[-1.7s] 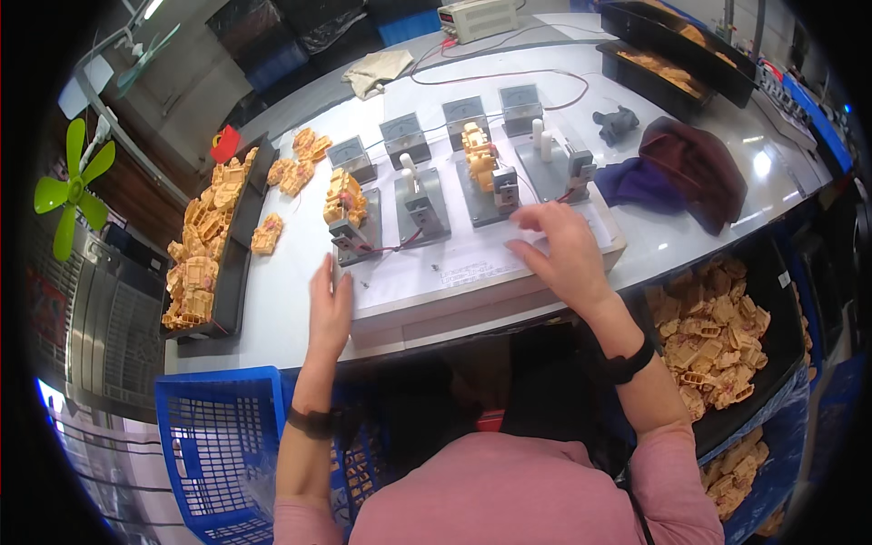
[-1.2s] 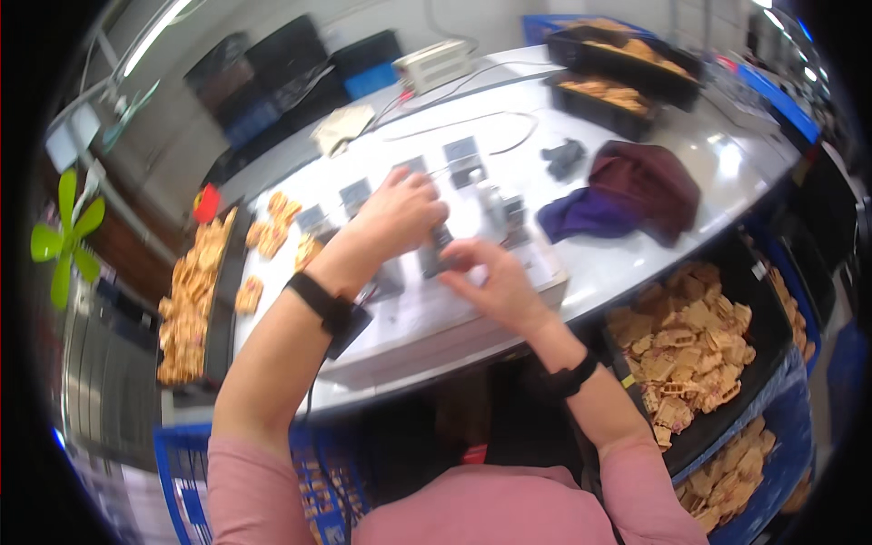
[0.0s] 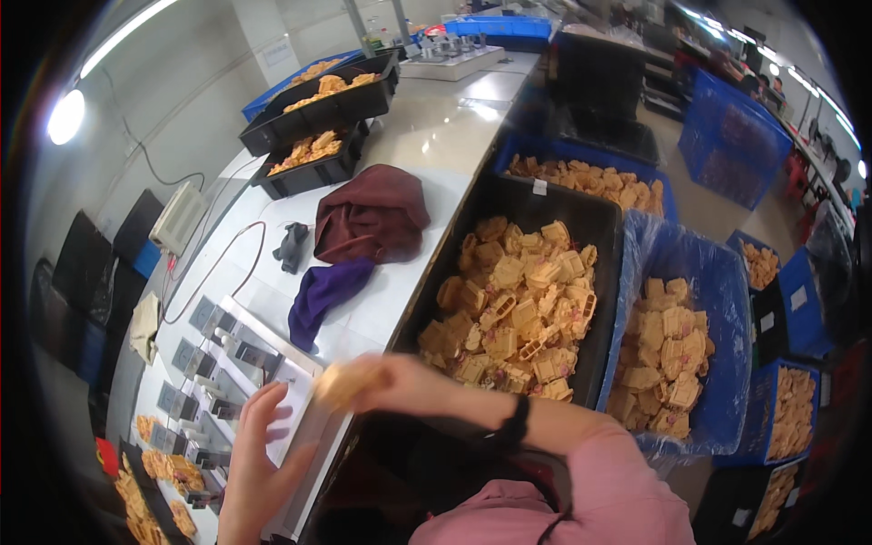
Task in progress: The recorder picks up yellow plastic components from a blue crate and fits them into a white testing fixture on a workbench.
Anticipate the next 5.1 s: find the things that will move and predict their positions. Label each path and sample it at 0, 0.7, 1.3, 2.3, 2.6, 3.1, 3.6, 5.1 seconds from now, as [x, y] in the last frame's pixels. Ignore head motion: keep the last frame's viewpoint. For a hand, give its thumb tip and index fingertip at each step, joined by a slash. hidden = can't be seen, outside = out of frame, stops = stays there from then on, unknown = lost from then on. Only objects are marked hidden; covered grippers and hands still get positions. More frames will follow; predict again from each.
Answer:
yellow plastic gearbox component: hidden hidden hidden hidden outside outside [168, 515] [193, 436]
right hand: [349, 402]/[340, 377] [499, 165]/[491, 165] [268, 293]/[290, 304] [234, 472]/[212, 455] [230, 491]/[205, 471] [226, 471]/[208, 459] [249, 485]/[235, 471] [239, 424]/[224, 405]

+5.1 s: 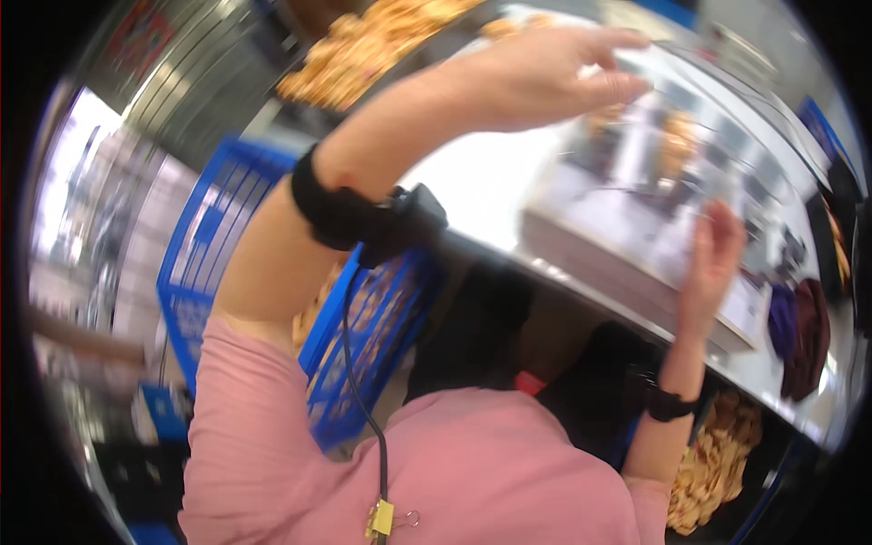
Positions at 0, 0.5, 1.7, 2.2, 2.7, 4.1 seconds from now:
yellow plastic gearbox component: hidden hidden [429, 71] [594, 83] [623, 91] [732, 187]
left hand: [633, 88]/[636, 52] [300, 330]/[294, 313] [382, 63]/[439, 61] [566, 48]/[615, 74] [610, 64]/[644, 81] [574, 108]/[574, 36]
right hand: [702, 225]/[715, 203] [749, 220]/[751, 210] [750, 257]/[763, 240] [729, 253]/[745, 233] [727, 251]/[743, 233] [746, 261]/[758, 251]

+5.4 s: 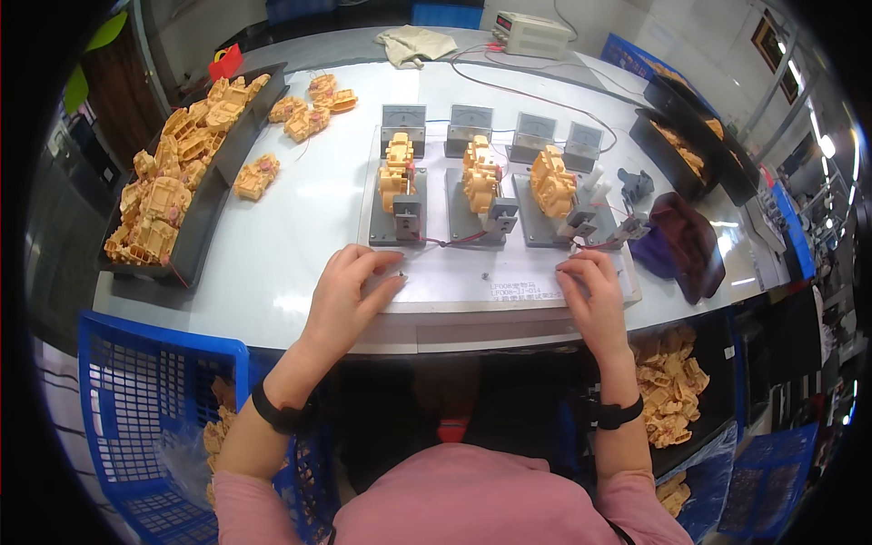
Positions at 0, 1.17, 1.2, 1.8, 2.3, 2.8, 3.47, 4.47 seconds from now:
right hand: [562, 277]/[566, 271] [502, 282]/[505, 273] [493, 283]/[495, 274] [492, 276]/[494, 273] stops

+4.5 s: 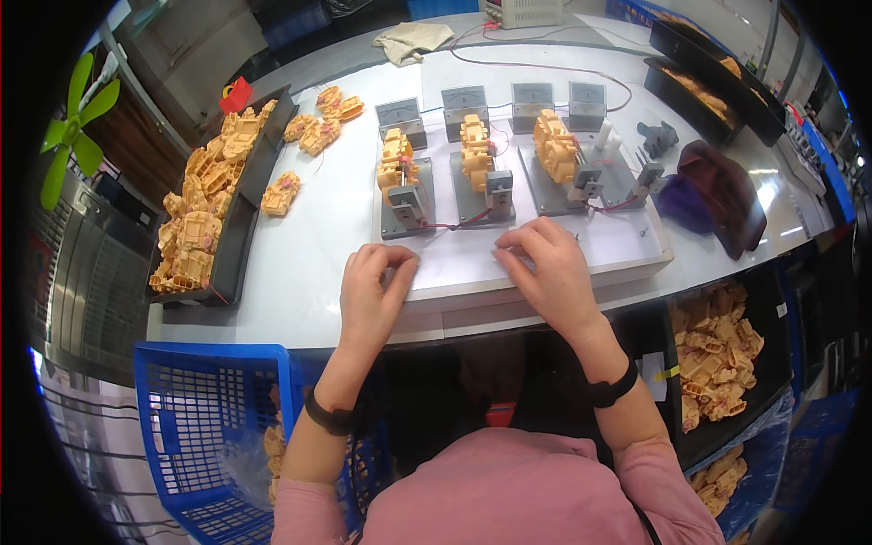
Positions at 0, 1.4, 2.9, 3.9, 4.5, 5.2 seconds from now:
left hand: [411, 264]/[408, 262] [406, 267]/[402, 262] [402, 269]/[398, 265] [410, 267]/[406, 262] [387, 444]/[367, 404] outside
right hand: [502, 255]/[507, 250] [500, 254]/[503, 247] [495, 257]/[500, 252] [566, 243]/[566, 227] [568, 239]/[574, 234] [565, 240]/[573, 236]

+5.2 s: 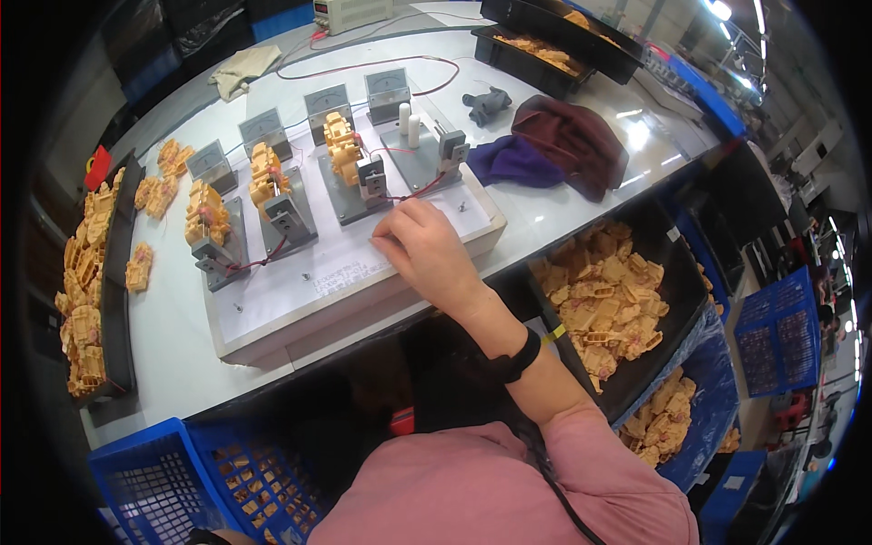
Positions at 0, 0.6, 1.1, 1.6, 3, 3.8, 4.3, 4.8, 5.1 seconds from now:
yellow plastic gearbox component: [342, 149] [342, 149] [342, 149] [342, 149] [342, 152] [268, 78] [617, 250] hidden hidden
right hand: [379, 240]/[386, 233] [377, 241]/[384, 235] [380, 239]/[386, 229] [384, 239]/[389, 234] [356, 214]/[366, 174] [341, 219]/[356, 181] [640, 249]/[631, 240] [682, 203]/[679, 198] [527, 221]/[520, 217]

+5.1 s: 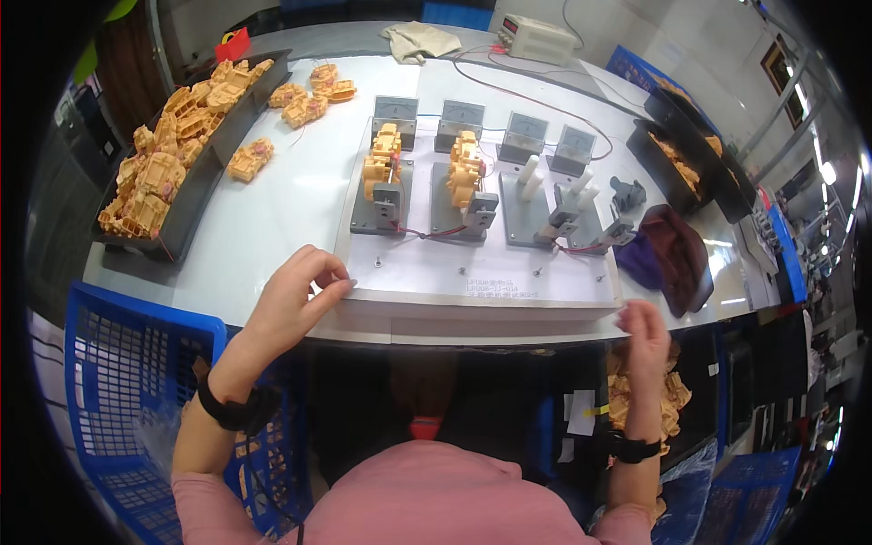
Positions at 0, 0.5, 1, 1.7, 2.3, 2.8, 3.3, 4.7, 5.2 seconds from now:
left hand: [343, 285]/[338, 278] [356, 284]/[353, 271] [382, 266]/[381, 262] stops
right hand: [634, 310]/[628, 304] [477, 275]/[477, 267] [478, 278]/[479, 269] [474, 275]/[477, 270] stops

